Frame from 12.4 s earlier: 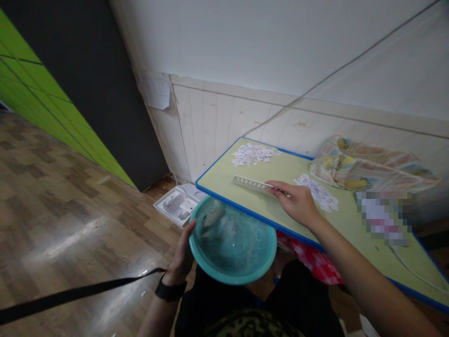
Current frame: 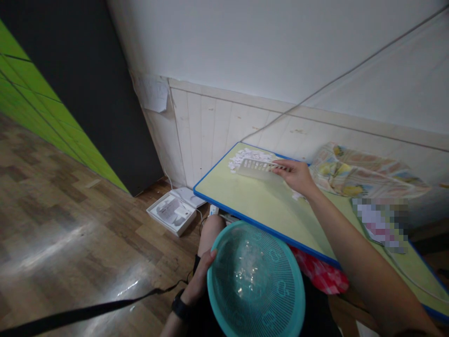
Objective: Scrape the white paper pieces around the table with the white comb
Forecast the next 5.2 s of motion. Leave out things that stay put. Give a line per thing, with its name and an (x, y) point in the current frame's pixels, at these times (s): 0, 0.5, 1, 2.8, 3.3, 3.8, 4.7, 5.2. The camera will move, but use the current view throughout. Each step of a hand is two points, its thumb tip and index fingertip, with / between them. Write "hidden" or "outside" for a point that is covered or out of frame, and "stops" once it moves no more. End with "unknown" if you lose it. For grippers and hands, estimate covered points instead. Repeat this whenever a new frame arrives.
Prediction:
white slotted plastic comb: (264, 169) (277, 180) (288, 184) (278, 197) (274, 208) (271, 209) (287, 223) (263, 186)
teal plastic colander basket: hidden (255, 281) (246, 265) hidden hidden (240, 252) (238, 248) (236, 246)
right hand: (272, 169)/(269, 165) (288, 180)/(285, 176) (300, 187)/(296, 180) (290, 199)/(282, 194) (290, 211)/(280, 209) (287, 212)/(278, 209) (305, 222)/(298, 216) (275, 188)/(268, 184)

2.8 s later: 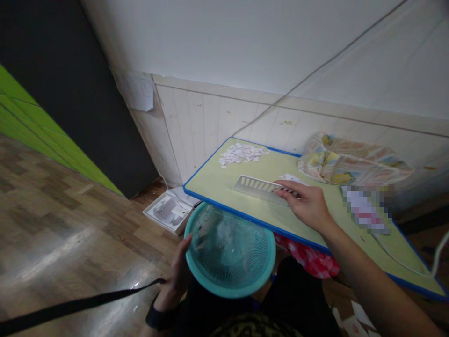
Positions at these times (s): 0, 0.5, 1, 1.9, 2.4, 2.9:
white slotted plastic comb: (266, 189) (261, 201) (258, 202) (273, 214) (251, 180) (257, 192)
right hand: (277, 190)/(270, 186) (276, 203)/(267, 201) (274, 204)/(265, 201) (290, 212)/(284, 207) (263, 181)/(256, 177) (272, 193)/(265, 190)

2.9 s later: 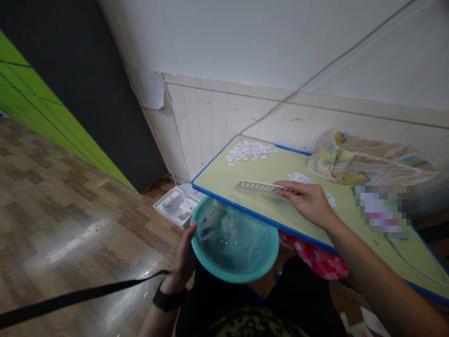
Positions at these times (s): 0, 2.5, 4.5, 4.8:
white slotted plastic comb: (265, 189) (255, 159) (348, 182) (348, 185)
teal plastic colander basket: (235, 238) hidden hidden (251, 263)
right hand: (280, 190)/(273, 187) (264, 157)/(261, 156) (367, 179)/(361, 173) (365, 181)/(357, 177)

